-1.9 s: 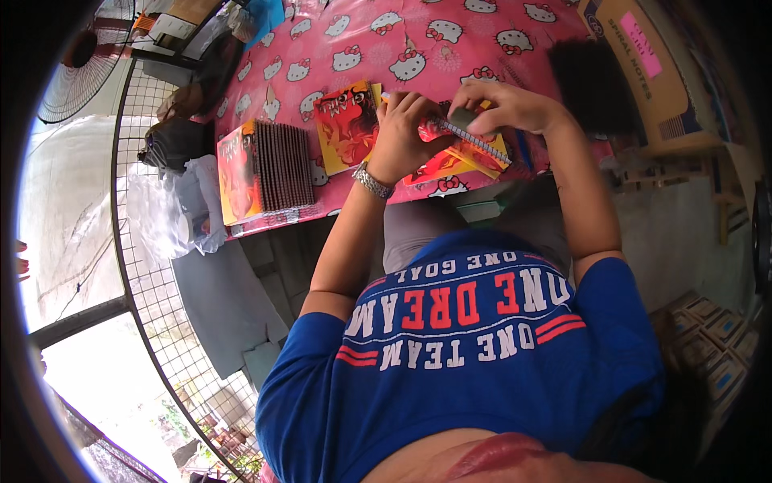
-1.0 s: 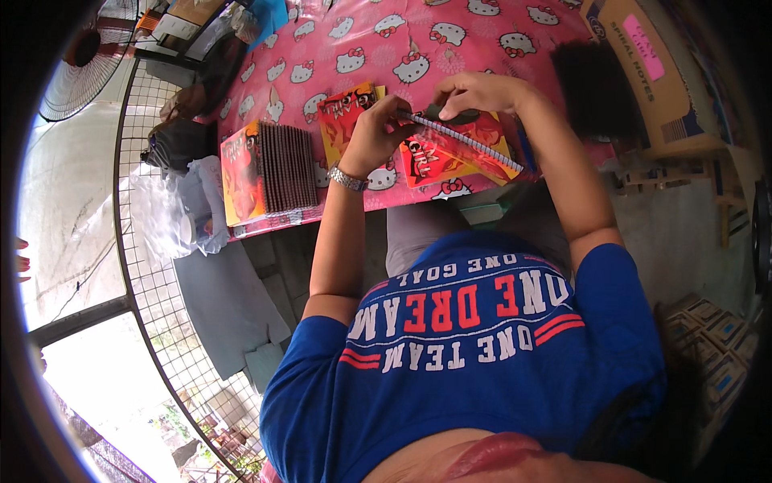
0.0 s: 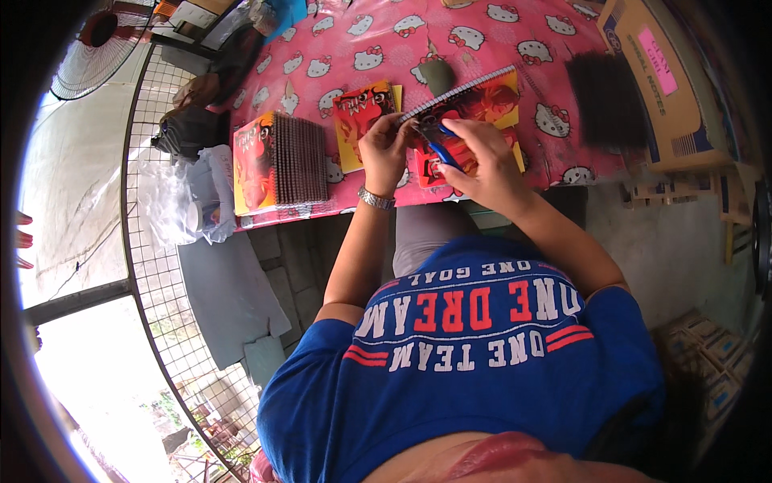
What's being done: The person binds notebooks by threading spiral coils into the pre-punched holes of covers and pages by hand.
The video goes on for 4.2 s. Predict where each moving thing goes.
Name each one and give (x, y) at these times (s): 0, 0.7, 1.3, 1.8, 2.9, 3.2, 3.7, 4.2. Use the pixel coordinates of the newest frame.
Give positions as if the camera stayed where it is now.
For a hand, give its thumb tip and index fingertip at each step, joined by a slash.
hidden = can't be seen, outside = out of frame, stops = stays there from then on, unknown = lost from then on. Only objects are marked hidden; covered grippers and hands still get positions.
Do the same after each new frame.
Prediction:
dark green rubber pad: (437, 76) (437, 76) (437, 76) (437, 76) (437, 76) (437, 76) (436, 76) (519, 84)
blue-handled pliers: (437, 141) (468, 134) (553, 166) stops
red and yellow notebook: (470, 106) (412, 96) (377, 115) stops
red and yellow notebook: (434, 167) (434, 167) (434, 167) (494, 120) (461, 124) (439, 121) (431, 122) (462, 124)
black spiral coil: (458, 89) (376, 83) hidden hidden hidden hidden hidden hidden
black spiral coil: hidden hidden hidden hidden (502, 135) (505, 132) (497, 161) (501, 158)
left hand: (410, 122)/(408, 114) (356, 124)/(359, 120) (397, 114)/(393, 105) (459, 105)/(463, 97) (470, 137)/(476, 122) (480, 145)/(489, 128) (483, 157)/(483, 144) (465, 152)/(456, 130)
right hand: (446, 166)/(448, 125) (462, 153)/(467, 123) (542, 98)/(550, 86) (544, 102)/(534, 86) (512, 144)/(505, 131) (512, 147)/(506, 122) (432, 66)/(453, 54) (515, 90)/(523, 74)

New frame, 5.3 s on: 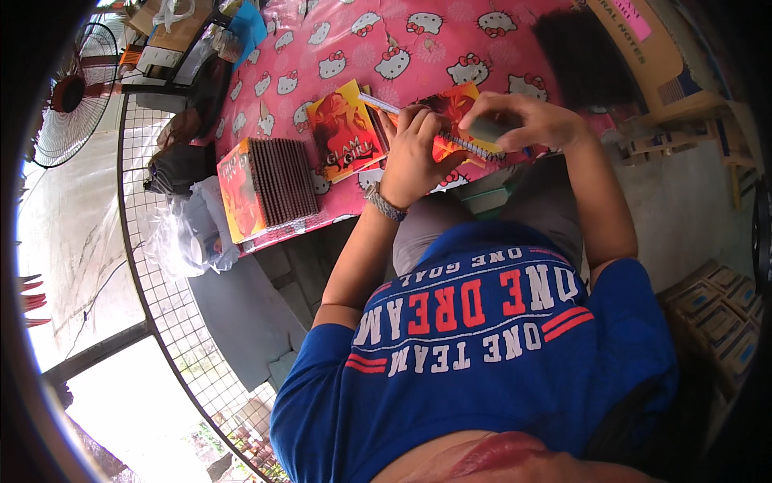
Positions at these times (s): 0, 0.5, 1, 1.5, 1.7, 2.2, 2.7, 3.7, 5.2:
dark green rubber pad: (487, 128) (478, 105) (469, 111) (441, 101) (432, 107) (485, 55) (493, 63) stops
blue-handled pliers: (530, 150) (530, 150) (530, 150) (530, 150) (530, 150) (530, 150) (516, 113) (509, 142) (532, 127)
red and yellow notebook: (434, 135) (432, 135) (460, 138) (459, 133) (458, 138) (451, 113) (446, 112) (366, 128) (343, 132)
red and yellow notebook: (454, 109) (454, 109) (454, 109) (454, 109) (454, 109) (454, 109) (454, 109) (454, 109) (427, 127)
black spiral coil: (473, 147) (460, 127) (475, 130) (461, 121) (460, 129) (446, 89) (432, 81) (342, 112) hidden
left hand: (465, 157)/(448, 128) (432, 134)/(416, 107) (457, 135)/(442, 107) (417, 126)/(402, 105) (415, 125)/(402, 107) (392, 113)/(389, 105) (395, 125)/(390, 117) (303, 118)/(308, 103) (433, 125)/(445, 111)
right hand: (514, 163)/(467, 132) (480, 123)/(442, 103) (481, 129)/(453, 104) (452, 116)/(425, 97) (442, 122)/(421, 104) (479, 66)/(480, 41) (516, 127)/(529, 98) (520, 163)/(507, 133) (503, 115)/(493, 102)

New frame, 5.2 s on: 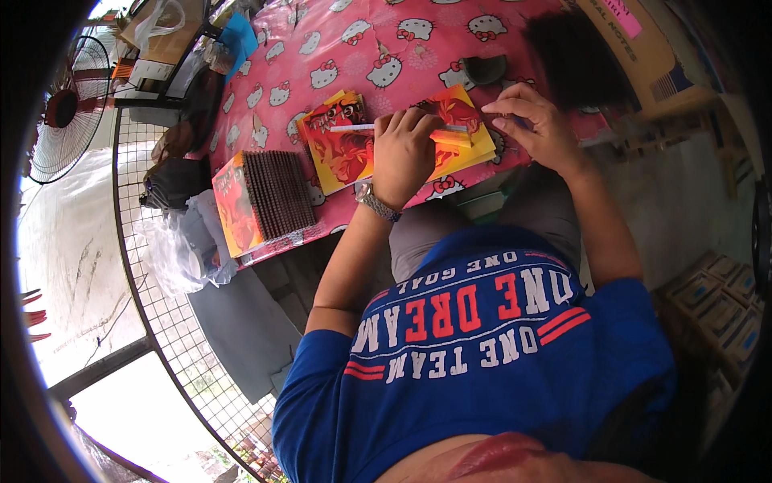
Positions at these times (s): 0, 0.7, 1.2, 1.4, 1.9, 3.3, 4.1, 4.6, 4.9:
dark green rubber pad: (484, 70) (484, 70) (484, 70) (484, 70) (477, 63) (477, 128) (466, 125) (434, 108) (433, 109)
red and yellow notebook: (422, 138) (427, 123) (391, 134) (372, 141) (409, 130) (434, 139) (438, 144) (443, 143) (446, 143)
black spiral coil: (497, 116) (492, 111) (487, 118) (481, 115) (472, 129) (469, 143) (466, 142) (447, 132) (444, 131)
left hand: (428, 134)/(440, 120) (449, 116)/(448, 105) (448, 119)/(449, 108) (457, 120)/(471, 104) (459, 130)/(457, 116) (460, 153)/(443, 124) (447, 145)/(428, 119) (404, 130)/(393, 115) (402, 130)/(391, 116)
right hand: (498, 122)/(488, 109) (502, 119)/(488, 108) (502, 129)/(483, 115) (497, 119)/(486, 99) (475, 69)/(488, 61) (490, 125)/(470, 116) (478, 124)/(454, 118) (442, 112)/(415, 106) (440, 105)/(411, 107)

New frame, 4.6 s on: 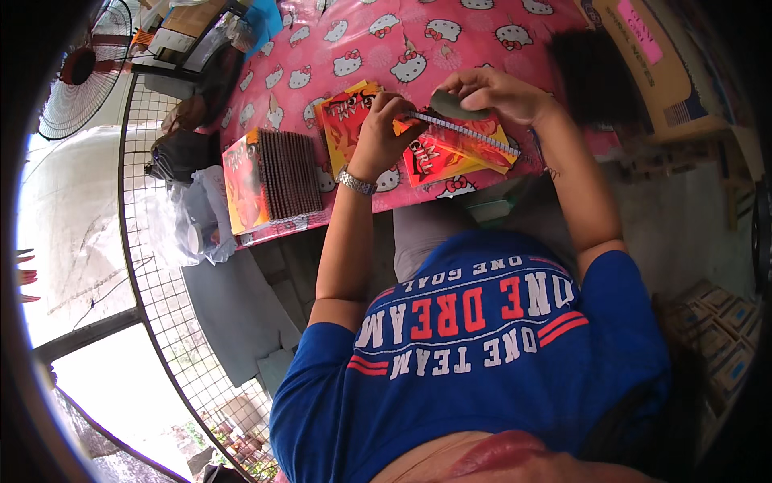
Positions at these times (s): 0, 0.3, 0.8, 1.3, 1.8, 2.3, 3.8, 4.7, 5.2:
dark green rubber pad: (457, 106) (455, 107) (511, 80) (511, 80) (511, 80) (511, 80) (511, 80) (500, 79) (526, 122)
blue-handled pliers: (538, 145) (536, 139) (534, 134) (452, 158) (427, 163) (533, 126) (543, 152) stops
red and yellow notebook: (462, 141) (465, 142) (449, 105) (453, 109) (454, 112) (352, 129) stops
red and yellow notebook: (437, 164) (437, 164) (437, 164) (437, 164) (437, 164) (437, 164) (467, 124) (442, 126) (459, 135)
black spiral coil: (466, 132) (464, 130) (437, 85) (446, 94) (446, 97) (382, 123) hidden hidden hidden
black spiral coil: hidden hidden hidden hidden hidden hidden (517, 119) (492, 136) (489, 144)
left hand: (423, 126)/(415, 109) (421, 125)/(412, 110) (391, 124)/(389, 118) (402, 135)/(392, 118) (398, 140)/(396, 130) (328, 161)/(319, 158) (446, 116)/(460, 107) (483, 141)/(485, 128) (481, 151)/(472, 131)
right hand: (466, 111)/(438, 102) (464, 104)/(434, 103) (530, 141)/(540, 117) (464, 178)/(461, 139) (427, 179)/(424, 148) (527, 130)/(536, 112) (520, 121)/(513, 109) (499, 88)/(505, 73) (541, 146)/(499, 123)

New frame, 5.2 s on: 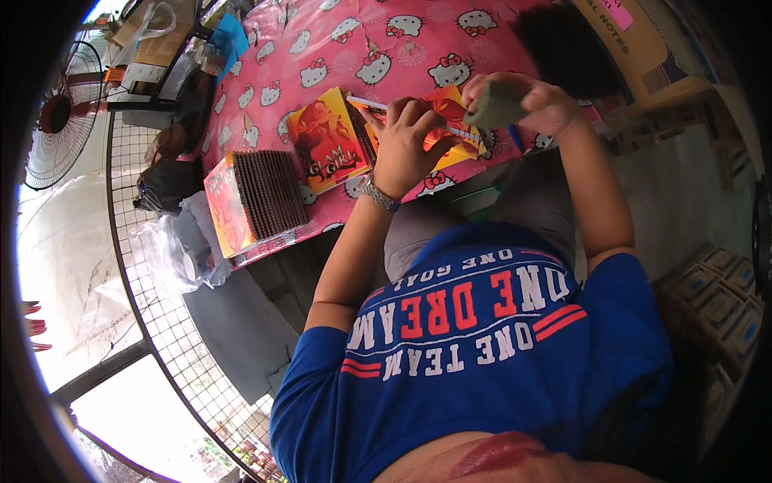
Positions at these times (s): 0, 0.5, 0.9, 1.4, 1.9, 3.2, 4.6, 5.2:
dark green rubber pad: (496, 105) (470, 122) (452, 114) (459, 109) (433, 99) (471, 67) stops
blue-handled pliers: (516, 136) (516, 136) (516, 136) (516, 136) (516, 136) (407, 146) (517, 123) (517, 123)
red and yellow notebook: (416, 130) (421, 132) (419, 132) (437, 139) (444, 137) (430, 91) (321, 136) (321, 136)
red and yellow notebook: (449, 152) (449, 152) (449, 152) (449, 152) (449, 152) (449, 152) (416, 121) (418, 127)
black spiral coil: (462, 134) (461, 136) (444, 129) (457, 134) (445, 126) (419, 74) hidden hidden
black spiral coil: hidden hidden hidden hidden hidden hidden (527, 48) (499, 108)
left hand: (454, 142)/(442, 123) (454, 145)/(438, 119) (427, 135)/(416, 110) (435, 139)/(422, 115) (403, 123)/(392, 107) (379, 127)/(376, 111) (413, 102)/(419, 92) (431, 123)/(435, 112)
right hand: (514, 128)/(466, 110) (500, 136)/(458, 114) (487, 128)/(437, 105) (471, 132)/(444, 106) (465, 103)/(417, 88) (418, 167)/(408, 128) (527, 60)/(512, 40) (500, 111)/(495, 99)

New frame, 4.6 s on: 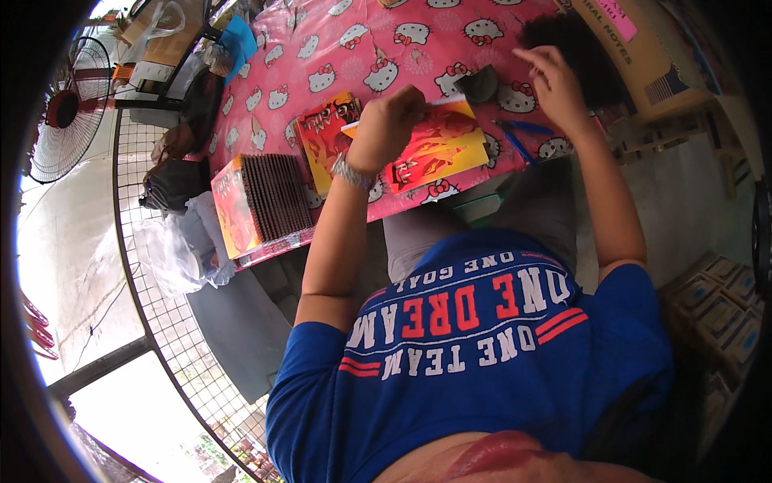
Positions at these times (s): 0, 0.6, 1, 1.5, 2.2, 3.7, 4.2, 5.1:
dark green rubber pad: (478, 85) (478, 85) (478, 85) (478, 85) (499, 137) (457, 127) (460, 126) (446, 115)
red and yellow notebook: (422, 133) (427, 141) (411, 139) (397, 143) (421, 144) (430, 150) (441, 155) (453, 157)
black spiral coil: (531, 63) (503, 123) (491, 131) (477, 138) (472, 148) (460, 146) (471, 153) (461, 147)
left hand: (420, 115)/(426, 104) (437, 136)/(441, 125) (458, 137)/(463, 121) (468, 146)/(467, 131) (464, 156)/(453, 137) (445, 151)/(432, 126) (454, 156)/(438, 128) (420, 139)/(414, 123)
right hand: (530, 75)/(517, 55) (503, 125)/(499, 114) (501, 136)/(495, 126) (485, 123)/(472, 118) (516, 145)/(477, 128) (475, 132)/(446, 120) (483, 133)/(445, 121) (461, 121)/(423, 114)

